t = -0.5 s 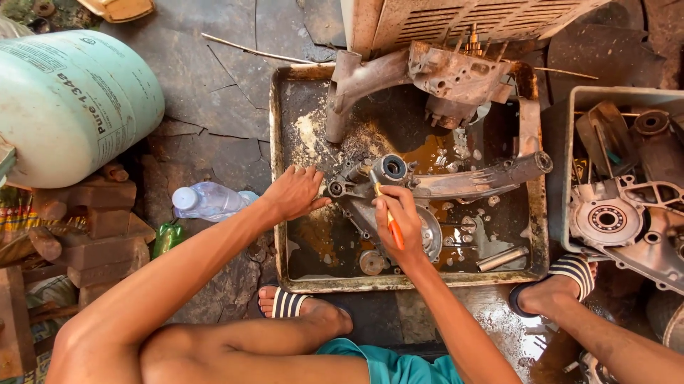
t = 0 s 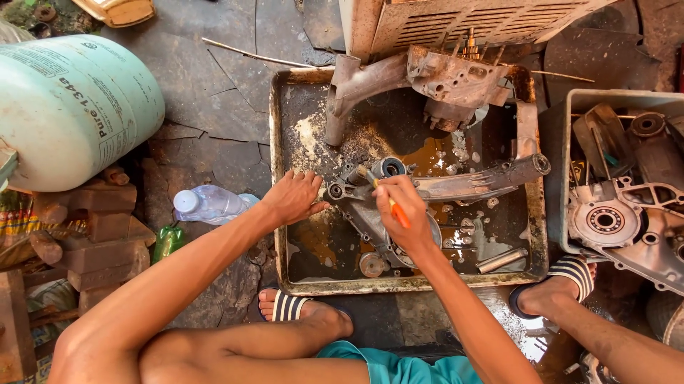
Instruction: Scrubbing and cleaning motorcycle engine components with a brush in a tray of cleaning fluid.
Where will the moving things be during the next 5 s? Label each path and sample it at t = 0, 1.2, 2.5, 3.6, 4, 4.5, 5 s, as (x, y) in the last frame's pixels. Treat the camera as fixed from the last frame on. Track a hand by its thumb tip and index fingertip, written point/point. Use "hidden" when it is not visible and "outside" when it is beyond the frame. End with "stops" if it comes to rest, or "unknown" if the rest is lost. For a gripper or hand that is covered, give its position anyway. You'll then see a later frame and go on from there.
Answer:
orange-handled paintbrush: (387, 199) (373, 140) (345, 146) (379, 122) (365, 166) (378, 264) (346, 284)
left hand: (329, 206)/(312, 187) (329, 205)/(312, 186) (326, 202)/(304, 185) (324, 203)/(305, 188) (324, 206)/(304, 188) (324, 210)/(307, 188) (346, 210)/(323, 181)
right hand: (379, 190)/(374, 195) (365, 134)/(375, 157) (330, 144)/(342, 149) (368, 116)/(374, 141) (354, 158)/(370, 170) (360, 253)/(370, 253) (336, 283)/(344, 280)

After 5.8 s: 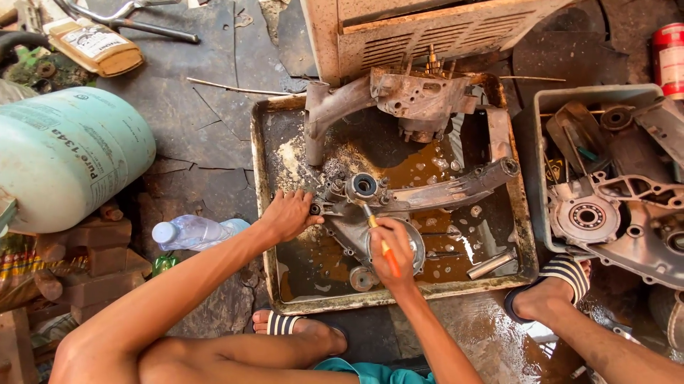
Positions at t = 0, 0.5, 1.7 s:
orange-handled paintbrush: (381, 239) (381, 242) (402, 172)
right hand: (373, 233)/(369, 231) (371, 238)/(368, 234) (400, 156)/(389, 173)

